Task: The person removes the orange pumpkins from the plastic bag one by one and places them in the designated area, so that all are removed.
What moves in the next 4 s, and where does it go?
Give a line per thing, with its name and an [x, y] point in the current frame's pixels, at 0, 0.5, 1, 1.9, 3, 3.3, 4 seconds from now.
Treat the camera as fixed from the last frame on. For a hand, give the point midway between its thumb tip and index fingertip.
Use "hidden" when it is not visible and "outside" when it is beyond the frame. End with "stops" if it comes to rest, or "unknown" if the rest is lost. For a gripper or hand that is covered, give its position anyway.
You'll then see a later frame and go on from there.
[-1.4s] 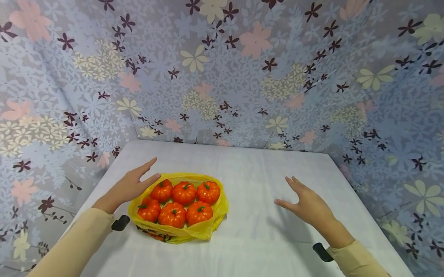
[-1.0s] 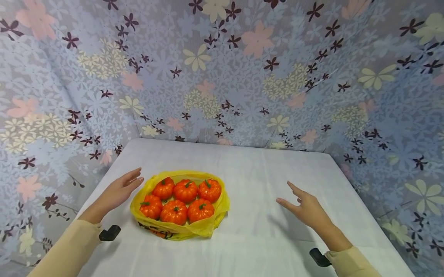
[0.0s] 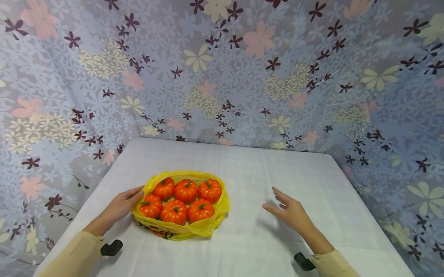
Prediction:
right hand: [273, 195] [256, 196] [243, 193] [226, 193] [208, 199] [208, 203] [204, 211]

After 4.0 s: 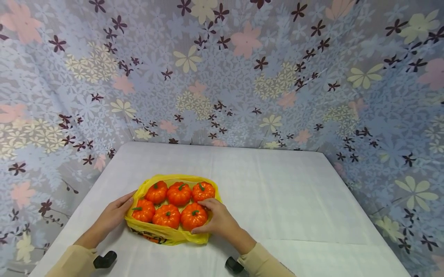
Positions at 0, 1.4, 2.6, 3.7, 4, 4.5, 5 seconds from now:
small orange pumpkin: [194, 217] [215, 191] [271, 190] [297, 190] [302, 190] stops
right hand: [200, 216] [221, 189] [277, 188] [304, 190] [308, 190] [309, 191] [313, 179]

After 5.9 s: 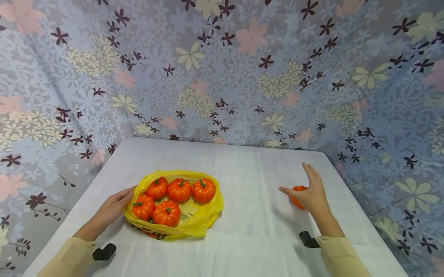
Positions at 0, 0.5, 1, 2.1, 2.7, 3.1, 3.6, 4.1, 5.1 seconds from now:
small orange pumpkin: [203, 191] [203, 191] [203, 191] [203, 191] [203, 191] [203, 190] [203, 190] [203, 191] [210, 185]
right hand: [297, 174] [280, 173] [260, 176] [214, 187] [209, 186] [207, 186] [207, 188] [206, 189] [214, 183]

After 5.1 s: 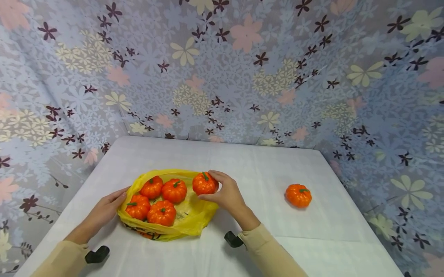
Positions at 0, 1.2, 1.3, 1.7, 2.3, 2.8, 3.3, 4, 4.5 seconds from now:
small orange pumpkin: [205, 184] [256, 184] [258, 184] [265, 189] [268, 191] [270, 191] stops
right hand: [209, 183] [260, 182] [262, 183] [270, 186] [274, 190] [276, 190] [274, 178] [253, 178] [231, 185]

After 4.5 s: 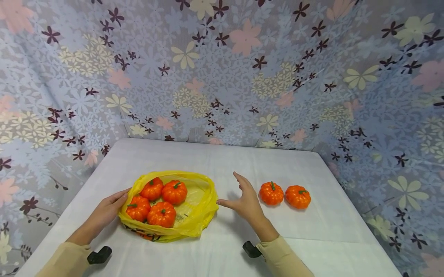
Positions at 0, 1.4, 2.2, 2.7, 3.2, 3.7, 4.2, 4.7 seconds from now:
small orange pumpkin: [161, 215] [161, 215] [161, 215] [161, 215] [162, 216] [162, 216] [164, 207] [177, 194]
right hand: [231, 186] [203, 194] [179, 206] [172, 210] [169, 214] [168, 214] [170, 205] [182, 194]

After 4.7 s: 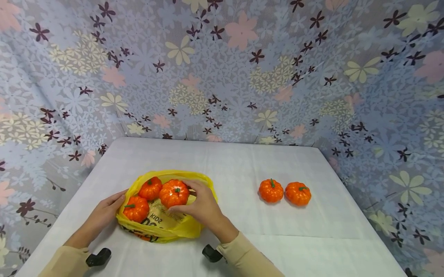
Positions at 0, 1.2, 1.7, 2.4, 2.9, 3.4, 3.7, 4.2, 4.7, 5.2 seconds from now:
small orange pumpkin: [174, 194] [219, 181] [238, 184] [244, 186] stops
right hand: [179, 194] [226, 180] [244, 183] [251, 186] [250, 187] [250, 188] [250, 186] [244, 176] [232, 176] [210, 181]

